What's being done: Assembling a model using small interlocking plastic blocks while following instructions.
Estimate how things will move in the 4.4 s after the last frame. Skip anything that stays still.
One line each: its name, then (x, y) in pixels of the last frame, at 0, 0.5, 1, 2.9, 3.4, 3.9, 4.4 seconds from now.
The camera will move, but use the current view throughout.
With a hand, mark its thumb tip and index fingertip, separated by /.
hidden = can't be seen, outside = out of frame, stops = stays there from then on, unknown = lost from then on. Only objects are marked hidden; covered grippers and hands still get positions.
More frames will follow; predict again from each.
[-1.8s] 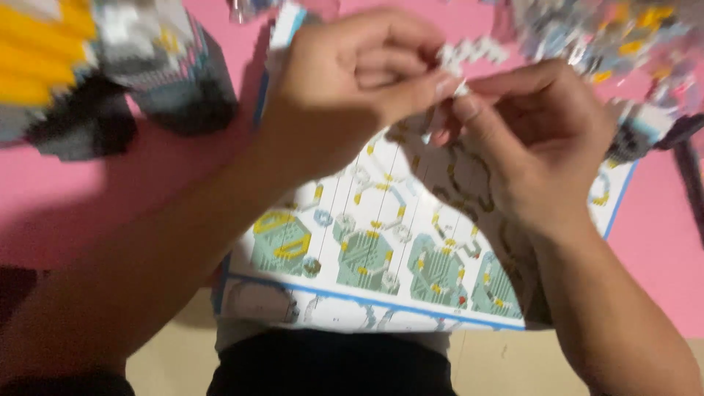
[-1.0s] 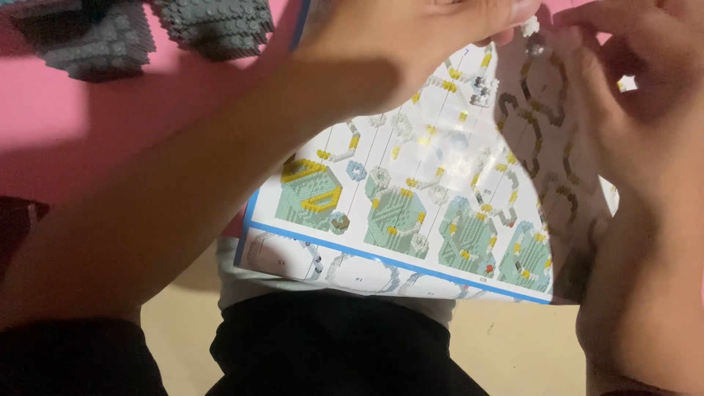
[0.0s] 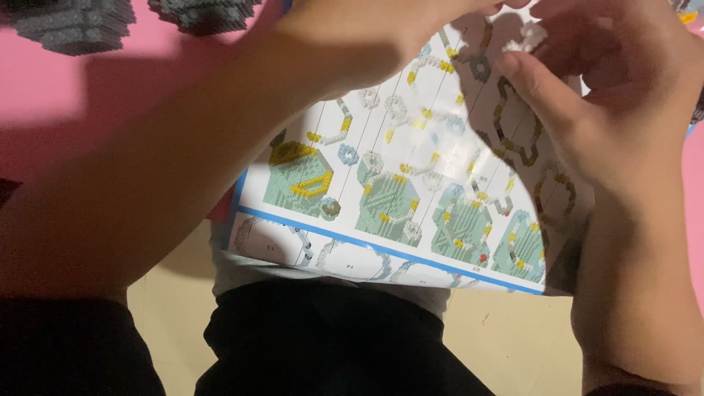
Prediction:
white block ring assembly: outside outside outside hidden (553, 2) outside outside
small white zigzag block section: (526, 40) (557, 17) outside (493, 89) hidden hidden hidden
left hand: outside/(432, 43) outside/(507, 23) outside (479, 41)/(476, 63) (552, 2)/outside outside outside
right hand: (506, 46)/(541, 23) (542, 29)/outside (539, 28)/(609, 6) (495, 80)/(504, 71) (529, 28)/outside (585, 43)/(587, 54) (553, 64)/(574, 47)

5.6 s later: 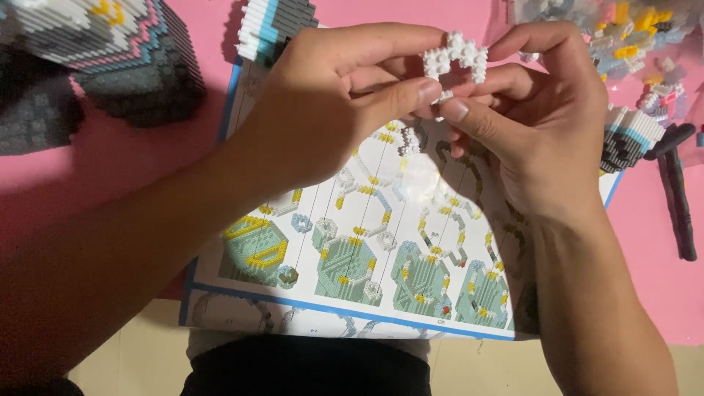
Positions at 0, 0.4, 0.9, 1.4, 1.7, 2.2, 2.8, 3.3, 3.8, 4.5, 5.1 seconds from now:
white block ring assembly: (454, 59) (454, 67) (453, 65) (453, 65) (453, 66) (452, 63) (450, 54) (449, 53) (449, 62) (421, 64) (410, 41)
small white zigzag block section: (409, 141) (409, 141) (409, 141) (409, 141) (409, 141) (409, 141) (409, 141) (409, 141) (409, 141) (403, 151) (461, 100)
left hand: (435, 90)/(448, 40) (434, 97)/(446, 49) (434, 97)/(448, 49) (434, 98)/(450, 49) (434, 99)/(445, 46) (430, 96)/(444, 45) (431, 85)/(433, 33) (434, 87)/(435, 37) (443, 92)/(441, 84) (430, 91)/(415, 91) (427, 62)/(425, 62)
right hand: (444, 106)/(499, 58) (444, 108)/(499, 74) (440, 104)/(499, 70) (438, 106)/(494, 61) (439, 105)/(499, 65) (439, 101)/(506, 68) (439, 91)/(533, 95) (441, 89)/(535, 105) (436, 83)/(524, 111) (425, 160)/(420, 127) (487, 85)/(474, 104)

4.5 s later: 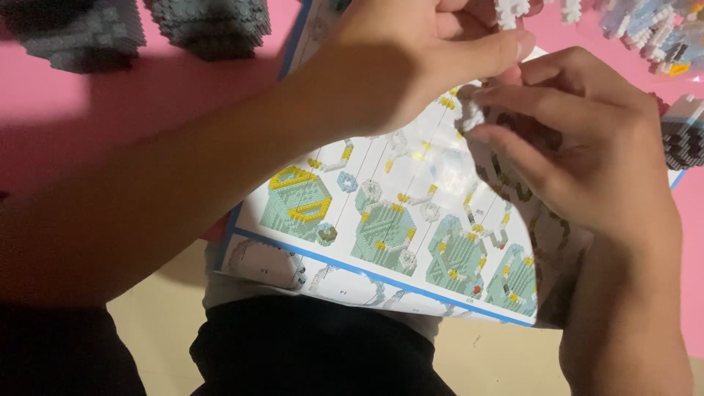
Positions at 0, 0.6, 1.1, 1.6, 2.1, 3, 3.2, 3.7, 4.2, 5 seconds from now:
white block ring assembly: (517, 11) outside outside outside outside (524, 7) (515, 9) (510, 11) (509, 18) (535, 42)
small white zigzag block section: (472, 111) (552, 57) (562, 49) (567, 46) (568, 52) (551, 70) (536, 79) (557, 56) (563, 43) (566, 48)
left hand: (520, 43)/(502, 43) (528, 6)/(518, 11) (535, 18)/outside (543, 26)/outside (537, 21)/(538, 3) (538, 56)/(523, 40) (523, 56)/(510, 39) (526, 37)/(528, 36) (522, 65)/(530, 58) (494, 53)/(515, 63)
right hand: (482, 130)/(483, 93) (574, 49)/(550, 72) (534, 74)/(594, 53) (530, 68)/(599, 32) (531, 74)/(609, 45) (532, 75)/(627, 75) (523, 87)/(614, 95) (547, 60)/(562, 38) (558, 36)/(564, 44) (579, 45)/(557, 48)

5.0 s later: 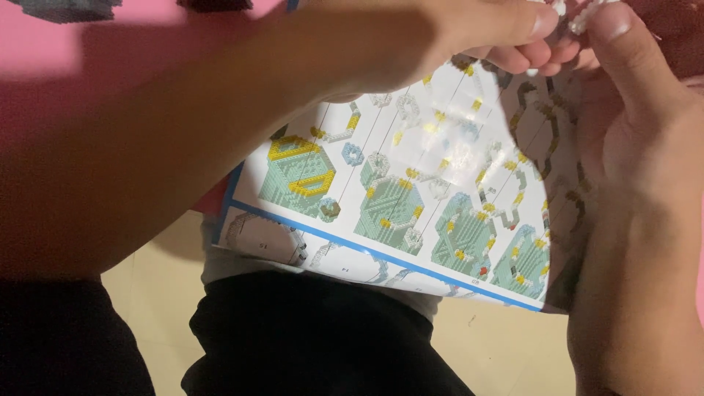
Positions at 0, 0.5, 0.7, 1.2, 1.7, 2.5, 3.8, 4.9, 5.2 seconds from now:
white block ring assembly: (553, 7) outside outside outside outside outside outside outside outside
small white zigzag block section: (587, 14) (595, 11) (580, 10) (558, 27) (554, 26) (552, 26) (568, 6) outside outside
left hand: (507, 18)/(529, 33) (558, 9)/(564, 23) (541, 32)/(560, 7) (539, 30)/outside (542, 30)/(544, 21) (537, 32)/(542, 18) (551, 19)/(544, 29) (537, 6)/(517, 9) outside/(502, 43)
right hand: (602, 12)/(576, 16) (579, 19)/(621, 13) (569, 18)/(615, 5) (551, 31)/(586, 17) (546, 34)/(582, 16) (543, 32)/(579, 15) (649, 6)/(661, 22) (648, 28)/(619, 52) (515, 104)/(519, 72)

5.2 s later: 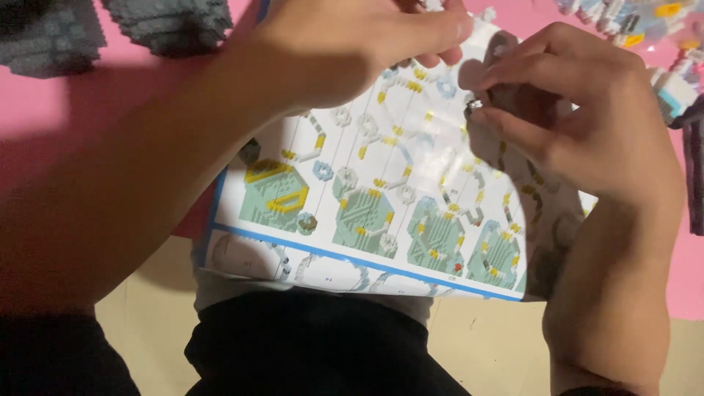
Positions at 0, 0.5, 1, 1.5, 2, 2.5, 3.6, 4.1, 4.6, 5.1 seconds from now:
white block ring assembly: (436, 6) outside outside (481, 11) (487, 34) (487, 29) (488, 24) (485, 20) (487, 3) (490, 1)
small white zigzag block section: (485, 17) outside (469, 30) (467, 42) hidden hidden hidden hidden hidden hidden
tiny white block piece: (474, 106) (474, 106) (497, 56) (503, 44) (503, 32) hidden hidden hidden hidden hidden
left hand: (467, 20)/(452, 60) (472, 7)/(459, 19) (477, 3)/(449, 28) (463, 19)/(441, 47) (474, 30)/(431, 67) (489, 33)/(425, 61) (485, 51)/(465, 61) (480, 48)/(468, 54) (487, 53)/(483, 32) (487, 53)/(502, 13)
right hand: (475, 110)/(473, 82) (496, 109)/(499, 97) (505, 59)/(514, 50) (507, 47)/(525, 42) (504, 37)/(536, 40) (497, 43)/(517, 48) (499, 46)/(510, 45) (502, 39)/(512, 36) (499, 47)/(505, 45) (501, 41)/(503, 50)

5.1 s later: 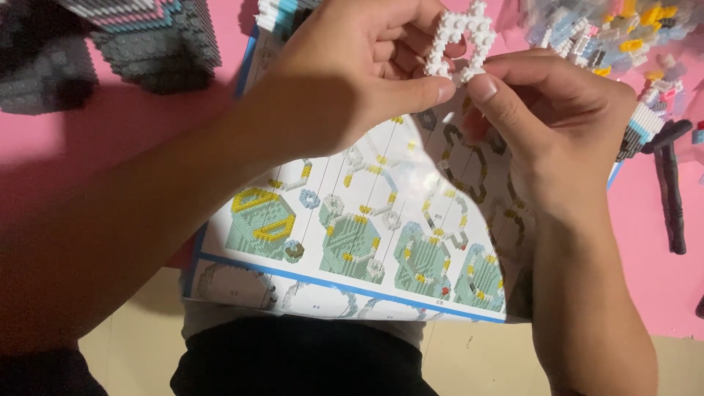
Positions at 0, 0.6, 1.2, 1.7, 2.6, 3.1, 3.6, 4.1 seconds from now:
white block ring assembly: (460, 43) (455, 47) (453, 47) (453, 46) (456, 52) (456, 59) stops
left hand: (458, 91)/(469, 56) (453, 90)/(456, 77) (451, 85)/(454, 80) (459, 86)/(459, 61) (448, 98)/(430, 89) (450, 98)/(469, 80) (460, 98)/(464, 73) (455, 94)/(451, 85)
right hand: (473, 76)/(476, 84) (464, 75)/(472, 85) (461, 70)/(469, 88) (458, 82)/(468, 86) (465, 85)/(470, 91) (461, 86)/(471, 90) (453, 90)/(465, 98) (451, 102)/(461, 98)

